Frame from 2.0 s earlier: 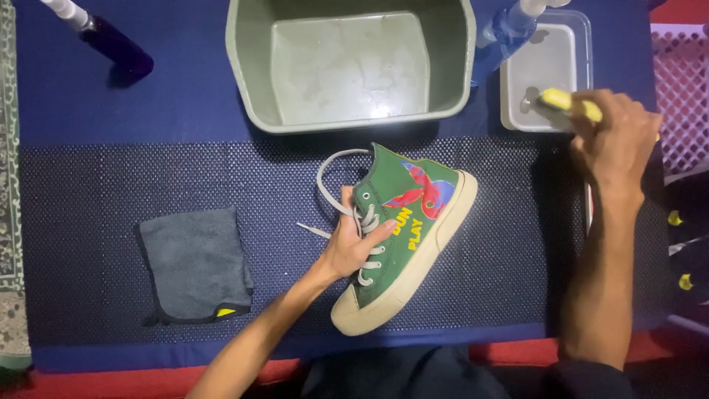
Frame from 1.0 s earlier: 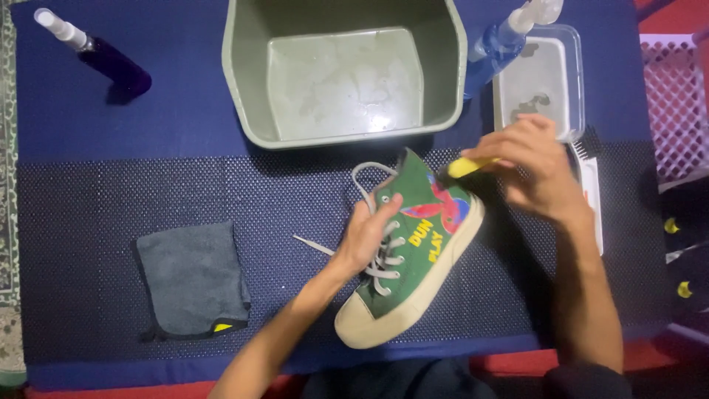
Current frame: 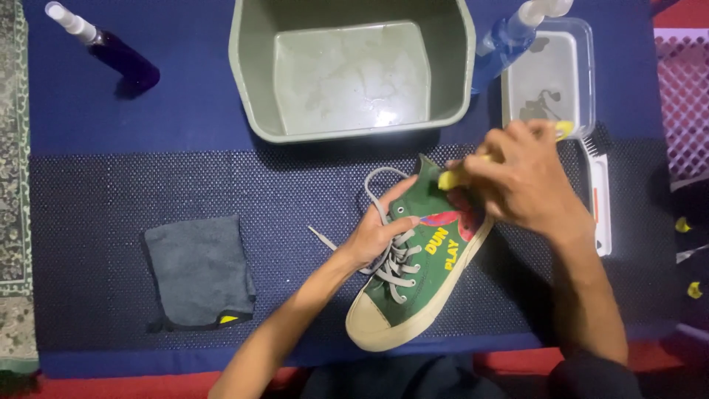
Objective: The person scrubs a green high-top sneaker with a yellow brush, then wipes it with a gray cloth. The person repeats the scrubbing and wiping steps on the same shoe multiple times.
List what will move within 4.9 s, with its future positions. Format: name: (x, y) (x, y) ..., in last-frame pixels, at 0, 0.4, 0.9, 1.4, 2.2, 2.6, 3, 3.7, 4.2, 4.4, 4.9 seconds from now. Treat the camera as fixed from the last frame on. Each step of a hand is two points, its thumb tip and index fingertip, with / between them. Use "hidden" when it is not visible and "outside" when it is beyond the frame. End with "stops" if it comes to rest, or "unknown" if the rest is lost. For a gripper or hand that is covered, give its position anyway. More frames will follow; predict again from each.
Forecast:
yellow brush: (504, 155) (484, 170) (506, 172) (509, 177) (526, 176) (508, 181) (479, 191) (485, 192) (470, 203) (470, 203) (498, 180)
left hand: (418, 224)/(417, 178) (423, 232)/(422, 182) (423, 231)/(422, 184) (419, 227)/(417, 183) (420, 225)/(418, 184) (425, 232)/(420, 206) (423, 250)/(424, 229) (425, 249)/(426, 225) (421, 252)/(424, 222) (416, 247)/(419, 220) (416, 242)/(423, 208)
right hand: (476, 176)/(475, 174) (462, 201)/(448, 192) (482, 202)/(466, 190) (472, 200)/(466, 195) (498, 212)/(488, 193) (473, 216)/(454, 211) (457, 217)/(440, 212) (453, 223)/(439, 210) (447, 229)/(436, 224) (442, 226)/(435, 223) (460, 199)/(459, 201)

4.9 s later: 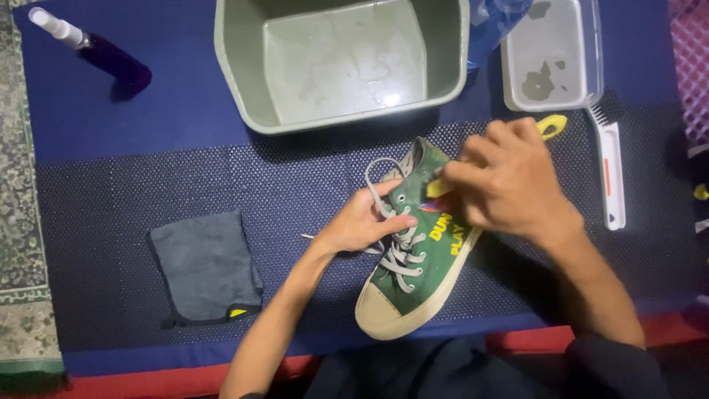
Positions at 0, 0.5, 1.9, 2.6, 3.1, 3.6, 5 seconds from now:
yellow brush: (495, 157) (457, 177) (466, 178) (474, 191) (473, 184) (479, 183) (496, 154)
left hand: (416, 227)/(421, 191) (417, 241)/(423, 195) (415, 238)/(420, 184) (412, 235)/(418, 186) (413, 237)/(419, 187) (410, 228)/(414, 183) (398, 199)/(375, 212)
right hand: (457, 180)/(456, 182) (424, 203)/(424, 202) (438, 209)/(426, 204) (446, 223)/(434, 219) (444, 214)/(438, 216) (448, 213)/(441, 215) (460, 178)/(452, 175)

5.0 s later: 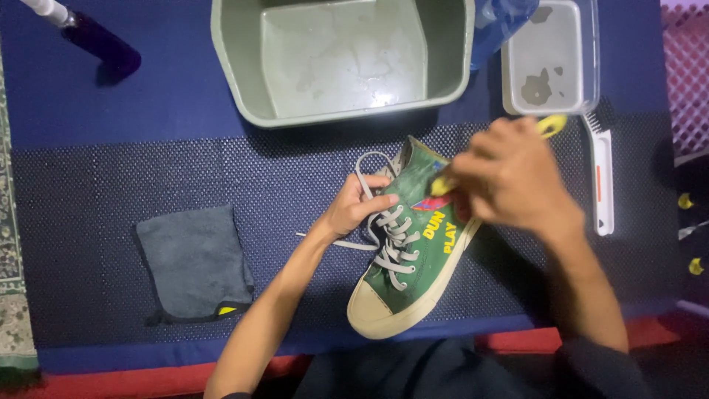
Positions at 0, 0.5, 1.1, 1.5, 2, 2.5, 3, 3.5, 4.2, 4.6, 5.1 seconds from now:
yellow brush: (497, 155) (494, 148) (484, 138) (471, 158) (460, 166) (451, 185) (478, 176) (478, 173) (469, 189) (455, 186) (473, 173)
left hand: (398, 198)/(375, 210) (400, 203)/(389, 214) (399, 211)/(394, 210) (408, 222)/(410, 205) (408, 223)/(413, 201) (408, 239)/(412, 207) (410, 242)/(417, 199) (409, 245)/(416, 203) (401, 204)/(380, 223) (396, 199)/(388, 213) (398, 194)/(391, 211)
right hand: (461, 179)/(453, 175) (472, 172)/(464, 164) (461, 166)/(459, 159) (442, 182)/(436, 182) (430, 193)/(422, 187) (421, 209)/(414, 207) (442, 206)/(435, 196) (443, 200)/(436, 193) (441, 221)/(424, 220) (418, 215)/(426, 216) (433, 195)/(440, 198)

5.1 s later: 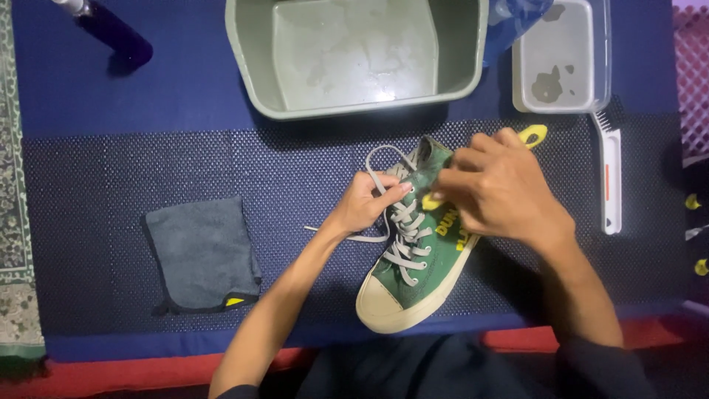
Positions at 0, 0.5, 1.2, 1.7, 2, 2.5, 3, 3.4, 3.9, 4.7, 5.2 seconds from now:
yellow brush: (484, 168) (474, 187) (486, 181) (482, 181) (473, 190) (488, 167) (507, 151) (487, 140) (494, 96) (449, 111) (491, 87)
left hand: (406, 189)/(398, 205) (407, 189)/(397, 206) (409, 187)/(399, 204) (407, 186)/(400, 201) (408, 187)/(400, 202) (408, 195)/(374, 205) (405, 196)/(371, 203) (403, 196)/(373, 204) (403, 197)/(370, 201) (404, 197)/(373, 203) (404, 198)/(409, 180)
right hand: (443, 189)/(450, 193) (440, 215)/(439, 218) (449, 210)/(447, 211) (446, 208)/(445, 208) (437, 221)/(437, 222) (445, 196)/(442, 191) (452, 180)/(458, 169) (450, 168)/(446, 163) (458, 124)/(451, 124) (436, 156)/(427, 150) (462, 127)/(443, 124)

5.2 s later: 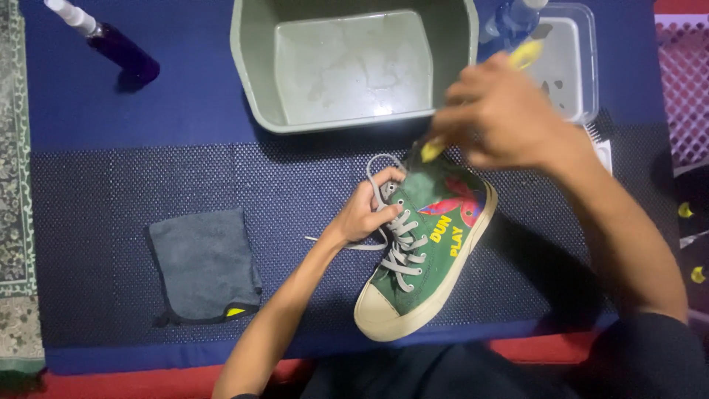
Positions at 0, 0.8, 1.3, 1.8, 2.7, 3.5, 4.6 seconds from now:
yellow brush: (482, 101) (496, 91) (484, 106) (481, 94) (478, 109) (479, 158) (486, 170)
left hand: (402, 208)/(407, 191) (409, 212)/(423, 167) (405, 214)/(418, 170) (404, 210)/(418, 171) (403, 211)/(415, 169) (403, 215)/(421, 179) (405, 217)/(420, 175)
right hand: (456, 139)/(438, 136) (454, 124)/(456, 128) (457, 137)/(458, 143) (447, 129)/(455, 134) (460, 140)/(444, 140) (451, 183)/(436, 184) (445, 187)/(442, 192)

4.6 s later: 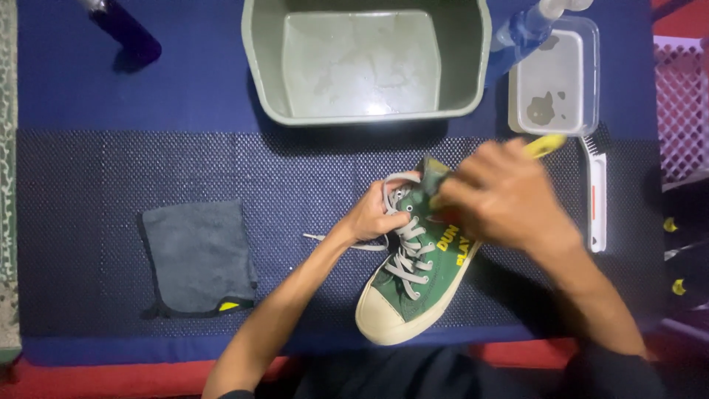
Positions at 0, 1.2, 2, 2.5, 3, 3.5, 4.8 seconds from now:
green high-top sneaker: (423, 253) (425, 256) (425, 255) (424, 259) (429, 255) (429, 250) (407, 263)
yellow brush: (495, 174) (498, 198) (510, 187) (478, 202) (578, 193) (516, 221) (516, 221)
gray cloth: (199, 258) (199, 258) (199, 258) (199, 258) (199, 258) (199, 258) (477, 206)
left hand: (408, 218)/(425, 176) (420, 218)/(416, 208) (424, 225)/(421, 212) (417, 231)/(419, 214) (421, 222)/(416, 216) (423, 218)/(423, 195) (419, 225)/(413, 219)
right hand: (453, 189)/(451, 194) (463, 221)/(462, 214) (480, 203)/(484, 207) (444, 213)/(448, 223) (563, 178)/(562, 179) (444, 195)/(443, 173) (431, 230)/(446, 225)

